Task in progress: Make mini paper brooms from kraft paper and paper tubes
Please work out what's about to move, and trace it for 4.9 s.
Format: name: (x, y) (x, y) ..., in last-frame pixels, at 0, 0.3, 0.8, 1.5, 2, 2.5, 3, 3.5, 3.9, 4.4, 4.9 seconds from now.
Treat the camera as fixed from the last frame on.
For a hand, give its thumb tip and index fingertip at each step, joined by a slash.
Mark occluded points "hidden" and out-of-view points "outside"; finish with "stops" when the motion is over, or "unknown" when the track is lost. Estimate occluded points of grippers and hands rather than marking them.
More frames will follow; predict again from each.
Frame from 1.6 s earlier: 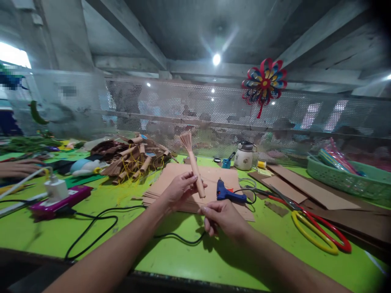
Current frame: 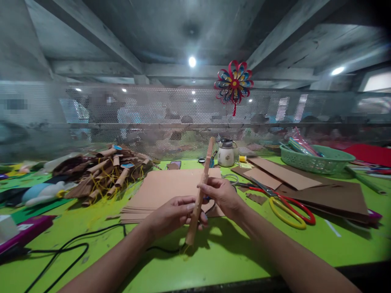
mini kraft paper broom: (201, 191) (197, 195) (192, 190) (194, 190) (182, 185) (180, 183) (167, 172) (157, 167) (143, 163) (181, 168) (190, 172)
yellow string: (185, 249) (187, 258) (214, 157) (217, 158) (205, 157) (210, 152) (170, 171) (161, 166) (150, 161) (194, 139) hidden
left hand: (196, 207)/(208, 204) (199, 200)/(203, 206) (188, 189)/(200, 193) (191, 194)/(197, 195) (185, 189)/(184, 191) (183, 188)/(181, 188) (170, 180)/(174, 176) (160, 172)/(161, 173) (149, 167)/(149, 169) (182, 181)/(186, 178) (187, 187)/(194, 184)
right hand: (200, 186)/(200, 192) (193, 191)/(198, 197) (224, 161)/(219, 165) (221, 166)/(219, 169) (220, 168)/(218, 173) (227, 161)/(223, 164) (179, 224)/(182, 227) (188, 215)/(191, 216) (207, 180)/(209, 196) (186, 197)/(179, 189) (185, 199)/(182, 199)

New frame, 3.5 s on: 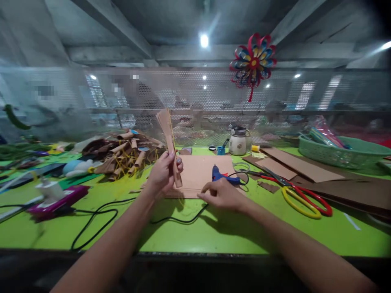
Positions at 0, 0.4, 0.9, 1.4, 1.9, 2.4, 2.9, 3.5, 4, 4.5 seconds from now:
mini kraft paper broom: (171, 149) (159, 144) (194, 150) (202, 155) (215, 150) (196, 155) (211, 146) (232, 138) (234, 142) (225, 138)
yellow string: (175, 148) (164, 143) (208, 122) hidden hidden hidden (179, 129) (209, 127) (229, 130) (213, 122)
left hand: (174, 153)/(175, 155) (164, 149)/(164, 150) (195, 162)/(199, 160) (200, 168)/(207, 167) (204, 171)/(205, 164) (182, 158)/(179, 147) (179, 153)/(183, 160) (199, 163)/(202, 168) (225, 185)/(222, 194) (212, 179)/(209, 179)
right hand: (200, 194)/(202, 196) (219, 164)/(220, 179) (199, 177)/(192, 170) (197, 180)/(194, 179) (211, 165)/(207, 169) (208, 174)/(202, 178) (216, 162)/(211, 166) (229, 150)/(226, 154) (230, 150)/(227, 154) (227, 153)/(220, 158)

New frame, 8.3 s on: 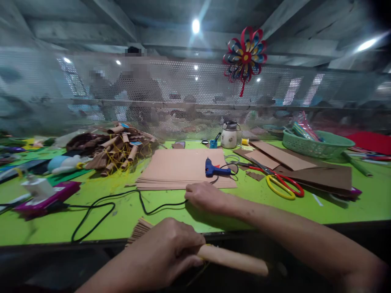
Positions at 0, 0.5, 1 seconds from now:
mini kraft paper broom: (192, 248) (184, 189) (198, 179)
yellow string: (199, 228) (204, 214) (208, 199)
left hand: (199, 260)/(191, 264) (191, 197)/(187, 200) (206, 180)/(204, 184)
right hand: (192, 199)/(189, 200) (190, 162)/(189, 161) unknown

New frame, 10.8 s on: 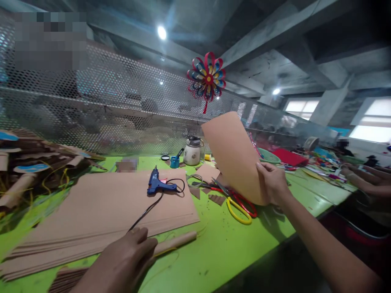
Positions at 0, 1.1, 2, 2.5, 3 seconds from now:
mini kraft paper broom: (128, 258) (124, 258) (69, 258) (35, 259) (35, 259)
kraft paper sheet: (235, 159) (229, 182) (175, 262) (178, 276) (181, 276)
left hand: (158, 252)/(153, 263) (151, 246)/(148, 254) unknown
right hand: (256, 165)/(253, 165) (254, 170)/(250, 171) (228, 267)/(215, 274) (230, 292)/outside (231, 292)/outside

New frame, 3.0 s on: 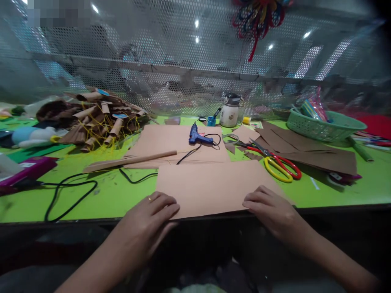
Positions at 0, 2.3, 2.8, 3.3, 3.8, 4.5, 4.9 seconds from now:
kraft paper sheet: (214, 189) (210, 185) (211, 181) (212, 183) (210, 183) stops
right hand: (254, 211)/(241, 210) (259, 177)/(259, 176) (258, 178)/(259, 178) (260, 178)/(261, 179) (260, 175)/(262, 178) (261, 174)/(262, 177) (265, 170)/(266, 171)

